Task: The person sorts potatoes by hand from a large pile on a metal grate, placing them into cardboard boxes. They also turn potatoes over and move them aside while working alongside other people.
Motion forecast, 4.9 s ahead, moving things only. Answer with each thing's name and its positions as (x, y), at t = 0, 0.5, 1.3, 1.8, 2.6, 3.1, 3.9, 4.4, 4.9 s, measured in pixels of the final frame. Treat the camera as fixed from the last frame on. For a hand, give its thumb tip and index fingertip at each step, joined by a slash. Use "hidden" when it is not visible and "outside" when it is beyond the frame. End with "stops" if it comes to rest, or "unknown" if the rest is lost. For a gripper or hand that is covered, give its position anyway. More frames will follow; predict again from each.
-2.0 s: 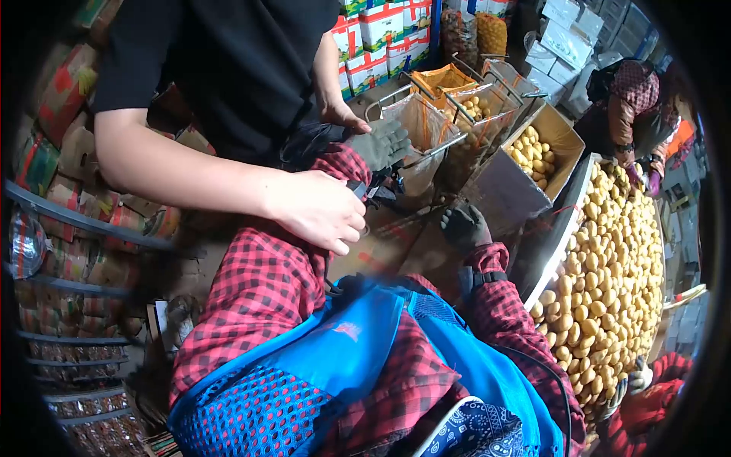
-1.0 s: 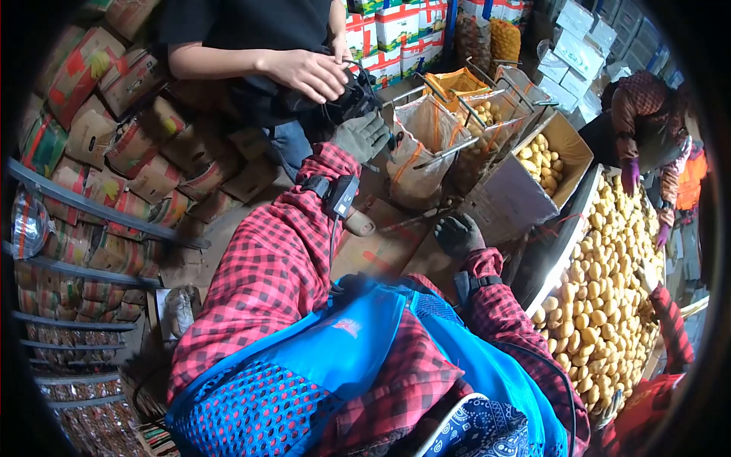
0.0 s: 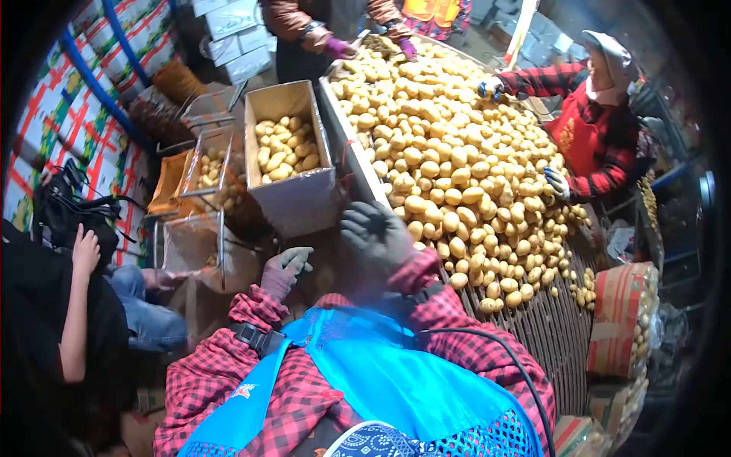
left hand: (304, 255)/(308, 250) (354, 234)/(361, 230) (432, 173)/(435, 172) (423, 131)/(428, 130) (450, 102)/(458, 96) (473, 150)/(486, 135) (427, 100)/(428, 90) (418, 78)/(406, 75) (465, 99)/(467, 96)
right hand: (380, 203)/(357, 205) (635, 322)/(630, 297) (520, 313)/(524, 313) (503, 276)/(506, 281) (459, 151)/(470, 142) (481, 168)/(500, 160) (461, 120)/(475, 112) (436, 117)/(446, 111) (470, 111)/(477, 112)

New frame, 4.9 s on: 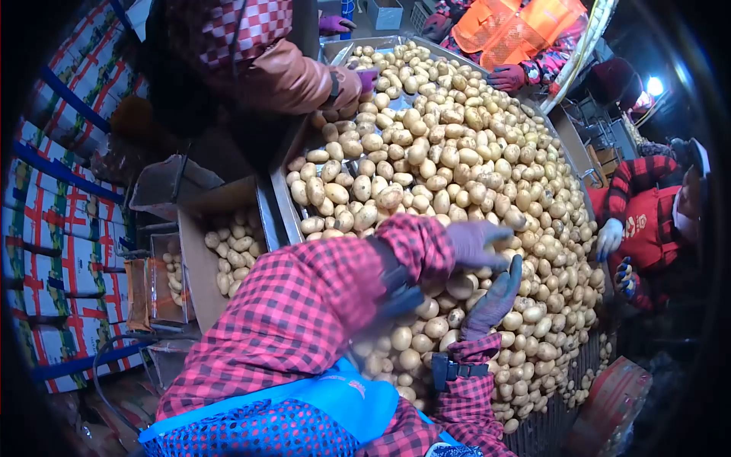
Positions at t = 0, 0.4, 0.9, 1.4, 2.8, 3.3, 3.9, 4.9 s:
round yellow potato: hidden hidden hidden hidden (267, 304) (273, 300) (259, 276) hidden
left hand: (503, 260)/(508, 232) (432, 121)/(420, 102) (477, 212)/(483, 194) (449, 143)/(440, 126) (240, 272)/(291, 280) (243, 291)/(275, 270) (283, 290)/(270, 257) (400, 259)/(403, 237)
right hand: (506, 274)/(515, 259) (491, 276)/(507, 260) (490, 273)/(506, 259) (492, 274)/(507, 260) (484, 266)/(495, 253) (482, 265)/(494, 252) (483, 267)/(494, 255) (444, 290)/(452, 269)

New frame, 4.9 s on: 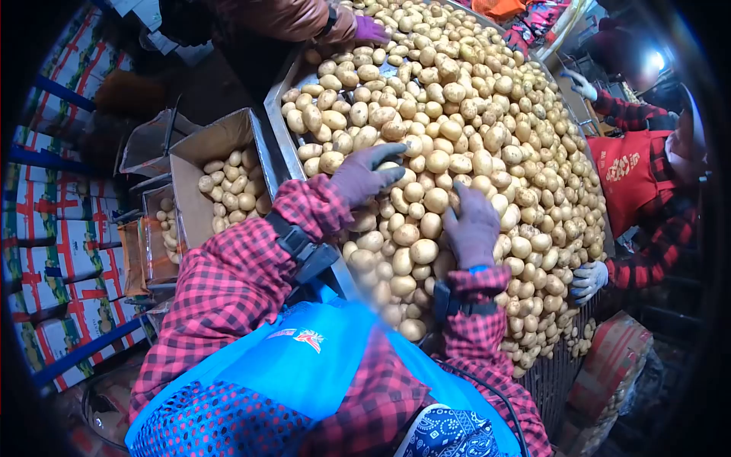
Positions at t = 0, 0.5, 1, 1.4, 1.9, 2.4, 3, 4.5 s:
round pale potato: hidden (368, 189) (372, 241) hidden hidden hidden hidden hidden
oval yellow potato: hidden (494, 216) (415, 230) hidden hidden hidden hidden hidden
left hand: (403, 171)/(405, 152) (350, 147)/(388, 161) (388, 230)/(407, 205) (223, 178)/(215, 158) (422, 130)/(406, 103) (473, 195)/(486, 151) (412, 108)/(404, 77) (425, 62)/(425, 56)
right hand: (450, 208)/(457, 186) (537, 220)/(505, 185) (442, 242)/(414, 203) (523, 209)/(499, 182) (518, 206)/(491, 180) (521, 216)/(502, 185) (514, 212)/(491, 185) (509, 207)/(483, 182)

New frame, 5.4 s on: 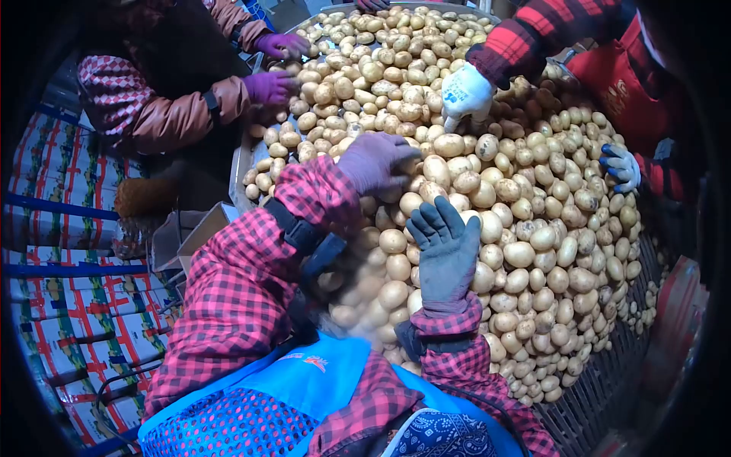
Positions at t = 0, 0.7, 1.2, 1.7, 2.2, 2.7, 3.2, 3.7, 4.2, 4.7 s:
round yellow potato: hidden hidden (167, 366) (182, 359) (160, 341) hidden hidden hidden hidden hidden
left hand: (407, 182)/(418, 155) (392, 222)/(383, 194) (150, 365)/(162, 352) (170, 364)/(174, 353) (155, 340)/(151, 335) (158, 345)/(157, 343) (289, 230)/(284, 195) (423, 111)/(403, 88) (450, 191)/(454, 157) (376, 134)/(377, 111)
right hand: (478, 220)/(437, 201) (479, 212)/(440, 195) (568, 125)/(547, 109) (256, 316)/(249, 311) (280, 302)/(270, 297) (287, 296)/(281, 293) (370, 245)/(349, 230) (397, 234)/(372, 221) (412, 279)/(354, 305) (424, 250)/(372, 242)

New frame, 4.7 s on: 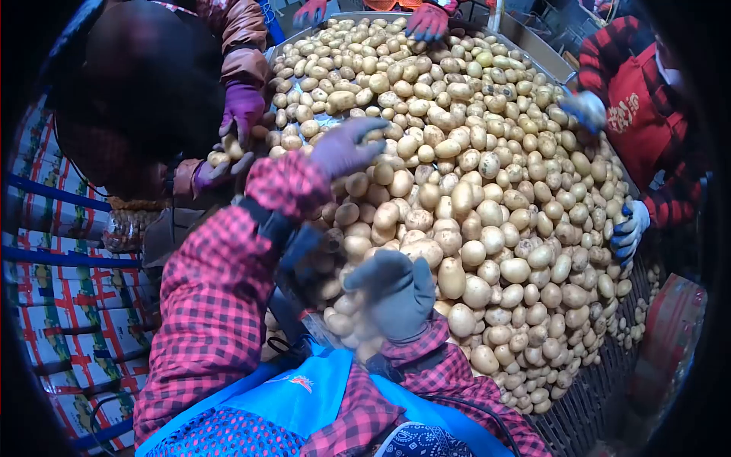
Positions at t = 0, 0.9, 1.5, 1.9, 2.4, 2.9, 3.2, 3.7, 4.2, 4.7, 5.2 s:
oval tan potato: hidden (382, 260) (387, 293) (381, 291) (381, 291) (377, 288) (375, 287) (380, 277) (326, 283) (192, 327) (124, 385)
left hand: (384, 146)/(386, 123) (364, 253)/(390, 216) (391, 125)/(384, 104) (399, 130)/(402, 115) (402, 128)/(405, 115) (394, 137)/(398, 125) (381, 95)/(378, 92) (371, 253)/(381, 237) (327, 307)/(336, 262) (189, 328)/(193, 311) (119, 380)/(113, 371)
right hand: (429, 263)/(380, 253) (428, 246)/(387, 217) (404, 269)/(370, 244) (400, 266)/(371, 245) (400, 265)/(373, 245) (393, 265)/(367, 246) (394, 261)/(368, 243) (396, 270)/(389, 234) (326, 293)/(334, 256) (308, 314)/(293, 296) (262, 355)/(245, 340)

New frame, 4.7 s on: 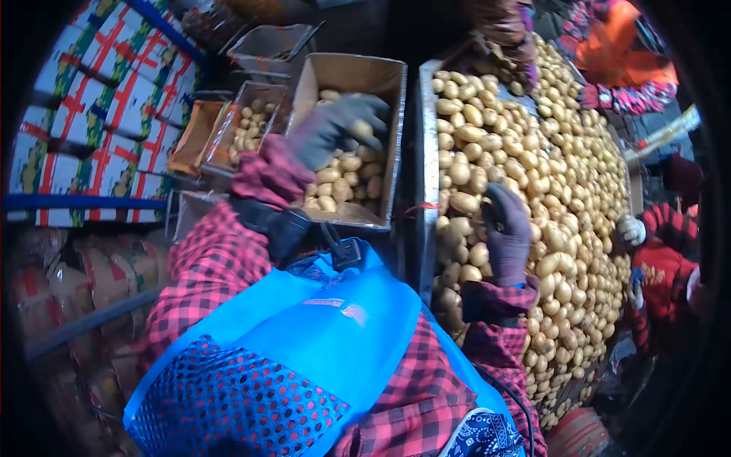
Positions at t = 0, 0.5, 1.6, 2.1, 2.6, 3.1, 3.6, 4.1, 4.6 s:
oval tan potato: (361, 129) (140, 133) hidden hidden hidden hidden hidden hidden hidden
left hand: (363, 128)/(377, 117) (140, 120)/(139, 107) (493, 135)/(498, 118) (487, 150)/(491, 125) (545, 197)/(550, 176) (489, 119)/(493, 110) (498, 146)/(503, 132) (494, 135)/(491, 126) (421, 141)/(440, 118)
right hand: (484, 211)/(491, 190) (418, 213)/(414, 187) (510, 204)/(512, 189) (523, 202)/(517, 189) (532, 215)/(516, 199) (541, 234)/(508, 223) (527, 232)/(499, 210) (526, 228)/(496, 206) (512, 219)/(485, 203)

